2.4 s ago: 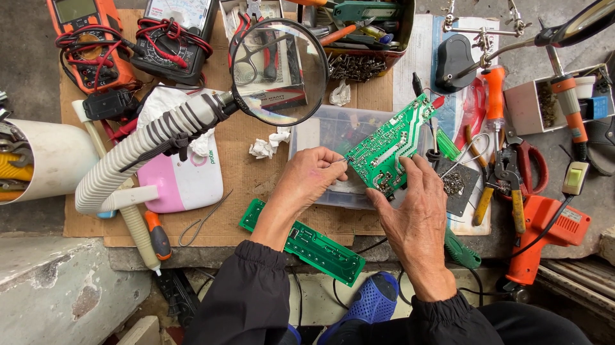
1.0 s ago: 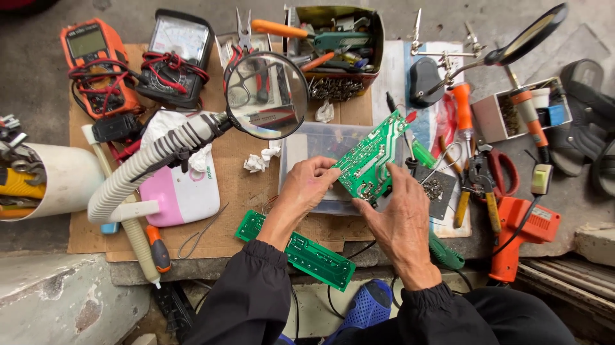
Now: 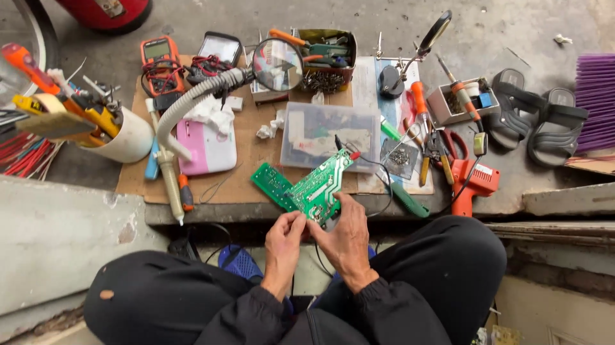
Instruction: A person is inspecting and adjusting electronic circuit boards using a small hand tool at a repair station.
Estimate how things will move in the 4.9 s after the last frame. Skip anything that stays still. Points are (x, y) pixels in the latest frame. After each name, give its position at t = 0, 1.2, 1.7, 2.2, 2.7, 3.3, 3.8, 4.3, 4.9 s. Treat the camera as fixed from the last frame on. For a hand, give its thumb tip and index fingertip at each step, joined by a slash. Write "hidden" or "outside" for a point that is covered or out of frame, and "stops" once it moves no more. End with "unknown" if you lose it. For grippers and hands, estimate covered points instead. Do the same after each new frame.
circuit board with metal heatsink: (320, 187) (332, 186) (330, 187) (333, 187) (332, 187) (327, 181) stops
green utility knife: (402, 195) (402, 195) (402, 195) (402, 195) (402, 195) (399, 188) (420, 193) (405, 203) (378, 211)
left hand: (302, 217)/(306, 216) (315, 204)/(315, 204) (314, 205)/(313, 206) (315, 206)/(315, 207) (315, 205)/(315, 207) (307, 196)/(308, 198) stops
right hand: (310, 220)/(335, 195) (372, 217)/(370, 214) (354, 219)/(353, 211) (355, 215)/(361, 212) (357, 215)/(362, 210) (407, 205)/(421, 194) (410, 203)/(421, 198) (420, 206)/(403, 207) (380, 230)/(376, 222)

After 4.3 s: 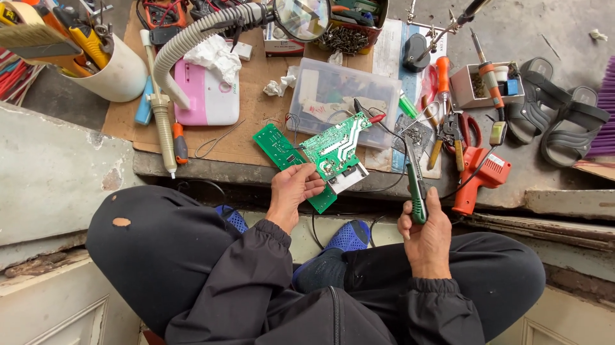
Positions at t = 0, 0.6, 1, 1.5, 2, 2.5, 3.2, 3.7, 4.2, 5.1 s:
circuit board with metal heatsink: (336, 150) (336, 150) (335, 151) (335, 150) (334, 147) (334, 146) (343, 147) (350, 138) stops
green utility knife: (415, 184) (386, 189) (370, 198) (360, 206) (359, 206) (359, 204) (376, 203) (383, 203) (381, 201) (390, 199)
left hand: (314, 166)/(314, 168) (315, 166)/(316, 169) (314, 166)/(317, 167) (313, 167)/(315, 168) (313, 167)/(314, 168) (313, 167)/(316, 170) (328, 169)/(329, 172) (337, 167)/(337, 169) (338, 166)/(337, 171) (341, 164)/(342, 167)
right hand: (431, 189)/(410, 188) (385, 208)/(381, 200) (386, 216)/(374, 216) (376, 222)/(367, 217) (375, 222)/(367, 220) (376, 221)/(368, 221) (392, 222)/(381, 222) (398, 221)/(386, 223) (394, 219)/(384, 219) (403, 220)/(391, 219)

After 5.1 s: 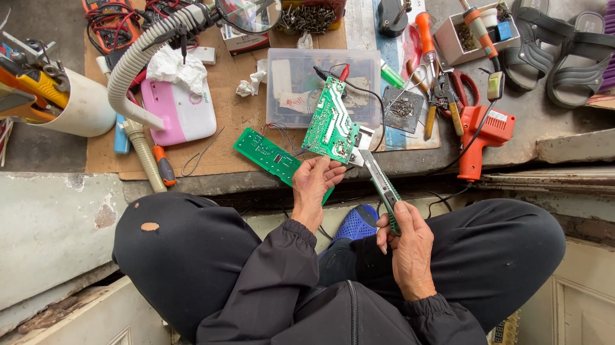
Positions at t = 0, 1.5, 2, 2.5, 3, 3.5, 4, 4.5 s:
circuit board with metal heatsink: (332, 125) (332, 124) (332, 124) (330, 124) (330, 125) (327, 127) (317, 123) (321, 123)
green utility knife: (382, 185) (378, 189) (376, 173) (373, 161) (381, 164) (390, 152) (379, 141) (375, 146)
left hand: (326, 157)/(329, 159) (325, 158)/(328, 160) (326, 158)/(329, 159) (327, 158)/(327, 162) (321, 155)/(322, 158) (315, 155)/(317, 156) (301, 148)/(303, 150) (302, 149)/(305, 151)
right hand: (399, 205)/(388, 206) (396, 208)/(383, 209) (393, 190)/(381, 189) (390, 177)/(380, 176) (398, 182)/(386, 182) (410, 167)/(399, 176) (390, 160)/(385, 167) (388, 165)/(380, 162)

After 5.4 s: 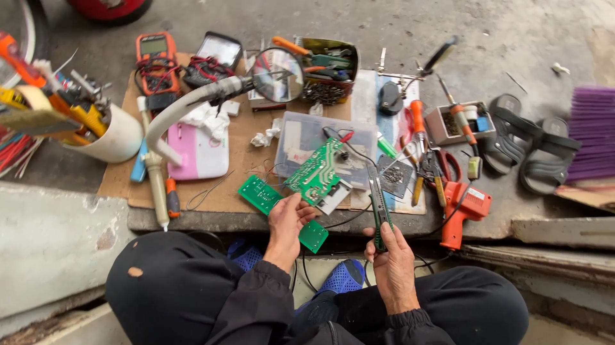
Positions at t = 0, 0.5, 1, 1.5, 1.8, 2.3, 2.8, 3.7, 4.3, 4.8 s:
circuit board with metal heatsink: (319, 175) (307, 157) (293, 159) (290, 158) (289, 157) (290, 156) (290, 156) (290, 156) (300, 167) (308, 165)
left hand: (297, 194)/(300, 196) (282, 185)/(281, 190) (273, 187)/(272, 190) (270, 185)/(271, 187) (268, 182)/(272, 184) (269, 181)/(274, 183) (269, 181)/(273, 182) (269, 182)/(274, 183) (280, 187)/(277, 193) (285, 190)/(284, 193)

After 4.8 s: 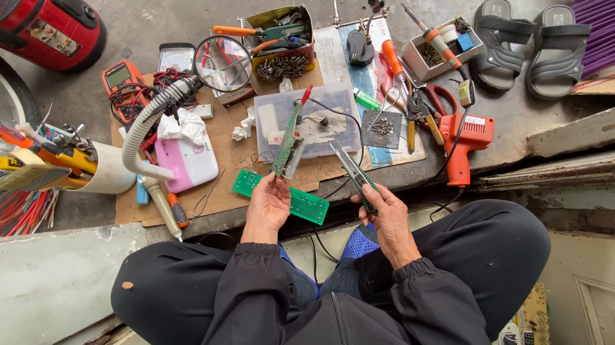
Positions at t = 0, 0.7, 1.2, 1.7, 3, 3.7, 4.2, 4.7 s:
circuit board with metal heatsink: (288, 144) (269, 143) (264, 142) stops
left hand: (273, 174)/(274, 178) (261, 174)/(261, 174) stops

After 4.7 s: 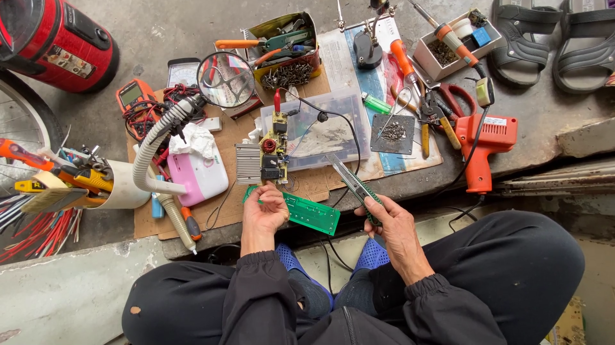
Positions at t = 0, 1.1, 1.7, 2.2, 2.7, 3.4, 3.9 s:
circuit board with metal heatsink: (266, 154) (271, 154) (274, 155) (257, 156) (250, 162) (251, 159) (256, 147)
green utility knife: (357, 188) (347, 187) (308, 192) (304, 190) (305, 174) (319, 114) (302, 175)
left hand: (266, 187)/(269, 182) (272, 185)/(275, 181) (280, 189)/(283, 186) (281, 191)/(288, 190) (235, 195)/(229, 193) (242, 182)/(224, 183) (254, 174)/(231, 175)
right hand: (366, 200)/(361, 196) (358, 200)/(355, 196) (322, 204)/(317, 208) (316, 202)/(313, 203) (317, 192)/(316, 190) (335, 133)/(335, 132) (314, 187)/(313, 189)

